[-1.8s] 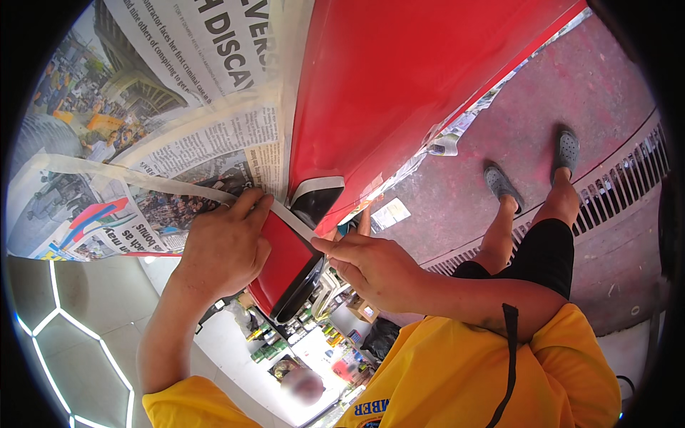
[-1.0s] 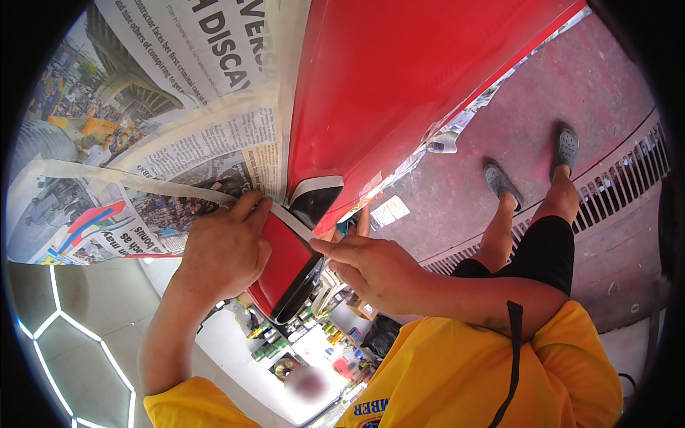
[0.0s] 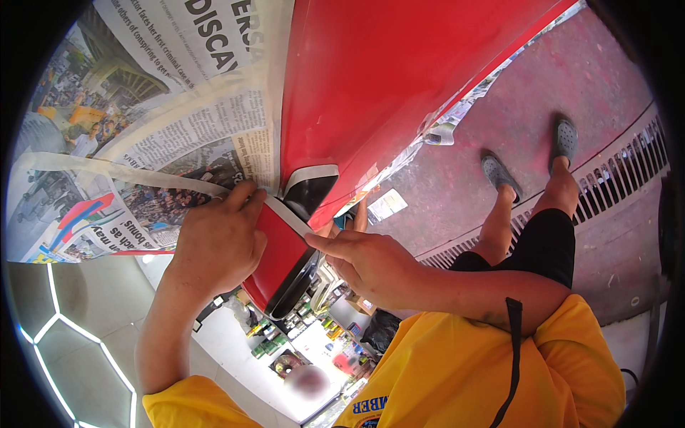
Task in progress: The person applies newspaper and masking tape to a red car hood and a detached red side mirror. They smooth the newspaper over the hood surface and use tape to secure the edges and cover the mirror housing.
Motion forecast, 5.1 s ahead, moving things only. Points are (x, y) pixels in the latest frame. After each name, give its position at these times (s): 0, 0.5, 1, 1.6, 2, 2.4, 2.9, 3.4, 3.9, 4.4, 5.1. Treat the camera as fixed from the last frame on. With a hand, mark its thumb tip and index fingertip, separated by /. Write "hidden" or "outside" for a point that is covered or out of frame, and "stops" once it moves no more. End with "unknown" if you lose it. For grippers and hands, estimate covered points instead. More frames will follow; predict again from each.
roll of masking tape: hidden hidden hidden hidden hidden hidden hidden (329, 280) (333, 283) (334, 285) (373, 272)
left hand: (249, 234)/(257, 196) (249, 233)/(256, 196) (247, 235)/(257, 197) (250, 228)/(256, 194) (254, 218)/(251, 197) (240, 215)/(252, 183) (257, 237)/(299, 203) (271, 236)/(285, 219) (263, 221)/(280, 192) (266, 223)/(274, 203) (303, 271)/(314, 240)
right hand: (332, 262)/(311, 237) (330, 266)/(311, 240) (330, 267)/(310, 241) (330, 266)/(309, 239) (327, 263)/(306, 235) (326, 263)/(306, 234) (327, 264)/(305, 236) (328, 265)/(311, 237) (333, 263)/(316, 238) (336, 267)/(318, 241) (336, 280)/(328, 271)

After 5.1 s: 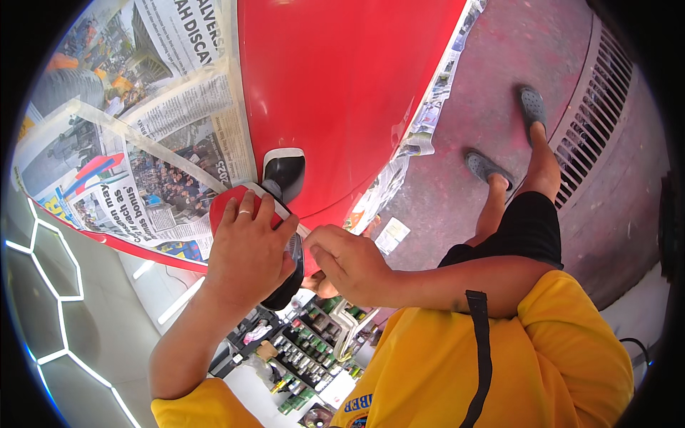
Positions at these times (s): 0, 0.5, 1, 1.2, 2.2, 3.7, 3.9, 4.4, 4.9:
roll of masking tape: (354, 244) (379, 227) (335, 225) (350, 219) (348, 306) (276, 339) stops
left hand: (284, 250)/(290, 217) (315, 301)/(311, 277) (290, 329)/(266, 320) (294, 316)/(306, 297) (364, 280)/(373, 260) (316, 260)/(317, 257) stops
right hand: (315, 254)/(308, 248) (361, 235)/(356, 211) (325, 254)/(310, 196) (340, 247)/(325, 190) (372, 322)/(323, 288) (290, 352)/(256, 325) (294, 352)/(259, 327) stops

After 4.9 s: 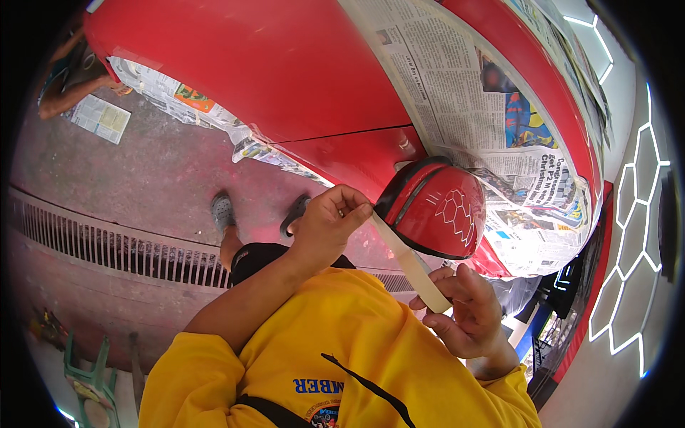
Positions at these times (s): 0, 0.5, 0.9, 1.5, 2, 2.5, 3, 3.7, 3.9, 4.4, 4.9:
roll of masking tape: (435, 295) (434, 295) (440, 293) (445, 287) (427, 296) (430, 291) (428, 297) (462, 307) (469, 305) (473, 294) (484, 297)
left hand: (368, 209)/(366, 207) (366, 209)/(363, 201) (362, 244)/(372, 227) (364, 251)/(380, 228) (360, 258)/(385, 230) (359, 249)/(388, 231) (355, 249)/(384, 228) (354, 251)/(384, 226) (352, 251)/(383, 226) (347, 252)/(377, 224) (348, 249)/(376, 221)
right hand: (421, 319)/(449, 263) (420, 319)/(450, 258) (428, 316)/(456, 250) (434, 311)/(460, 242) (415, 321)/(429, 265) (417, 318)/(433, 257) (412, 319)/(430, 267) (436, 324)/(456, 279) (446, 323)/(459, 279) (459, 310)/(468, 288) (459, 321)/(469, 301)

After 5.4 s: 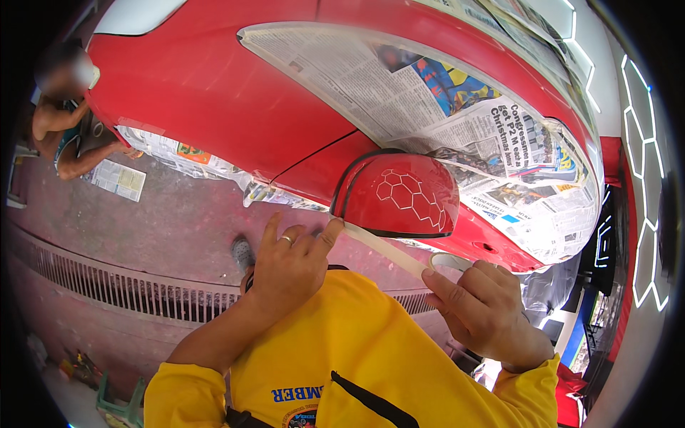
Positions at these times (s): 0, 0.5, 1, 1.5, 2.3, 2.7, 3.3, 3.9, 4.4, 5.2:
roll of masking tape: (449, 270) (454, 262) (455, 258) (455, 259) (455, 260) (457, 263) (459, 255) (453, 251) (449, 247) (446, 243)
left hand: (317, 252)/(334, 219) (315, 253)/(333, 218) (313, 256)/(332, 224) (327, 258)/(339, 228) (341, 224)/(329, 186) (335, 223)/(320, 181) (332, 224)/(313, 178) (327, 221)/(307, 176) (343, 256)/(347, 232) (358, 266)/(366, 236)
right hand: (432, 299)/(428, 272) (439, 287)/(439, 259) (443, 278)/(440, 256) (444, 281)/(444, 259) (440, 291)/(439, 268) (442, 288)/(441, 264) (448, 279)/(445, 254) (443, 272)/(440, 250) (445, 270)/(438, 249) (445, 263)/(428, 242)

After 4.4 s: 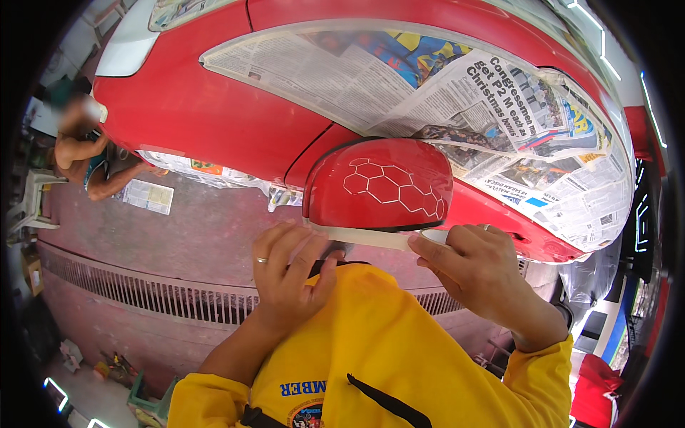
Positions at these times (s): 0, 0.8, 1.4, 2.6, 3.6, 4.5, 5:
roll of masking tape: (433, 240) (433, 234) (432, 234) (434, 240) (469, 224) (466, 220) (459, 219)
left hand: (318, 254)/(313, 229) (340, 264)/(337, 232) (347, 268)/(345, 231) (369, 268)/(368, 234) (366, 271)/(366, 231) (371, 273)/(381, 229) (376, 271)/(386, 228)
right hand: (432, 266)/(416, 242) (434, 258)/(409, 234) (436, 254)/(411, 232) (439, 248)/(430, 221) (470, 242)/(463, 229) (469, 236)/(460, 222) (464, 234)/(453, 221)

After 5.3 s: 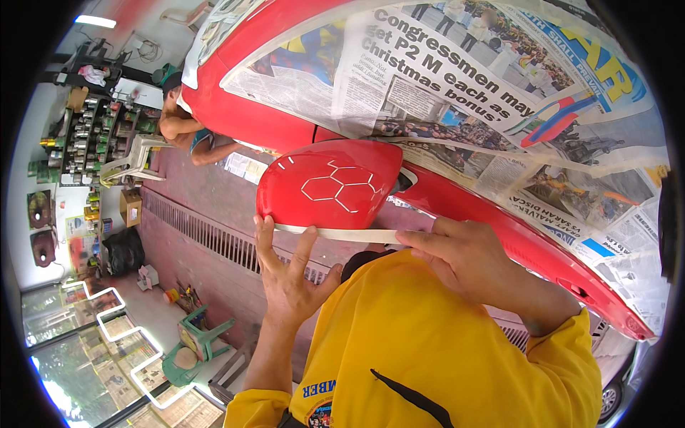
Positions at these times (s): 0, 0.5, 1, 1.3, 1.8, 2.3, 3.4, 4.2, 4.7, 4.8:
left hand: (329, 266)/(312, 226) (345, 271)/(339, 236) (349, 272)/(341, 231) (350, 271)/(340, 230) (350, 267)/(345, 226) (346, 227)/(331, 202) (343, 219)/(331, 202) stops
right hand: (422, 255)/(403, 237) (409, 250)/(395, 234) (384, 242)/(367, 227) (381, 241)/(361, 226) (377, 240)/(358, 225) (375, 236)/(366, 216) (371, 225)/(357, 213) stops

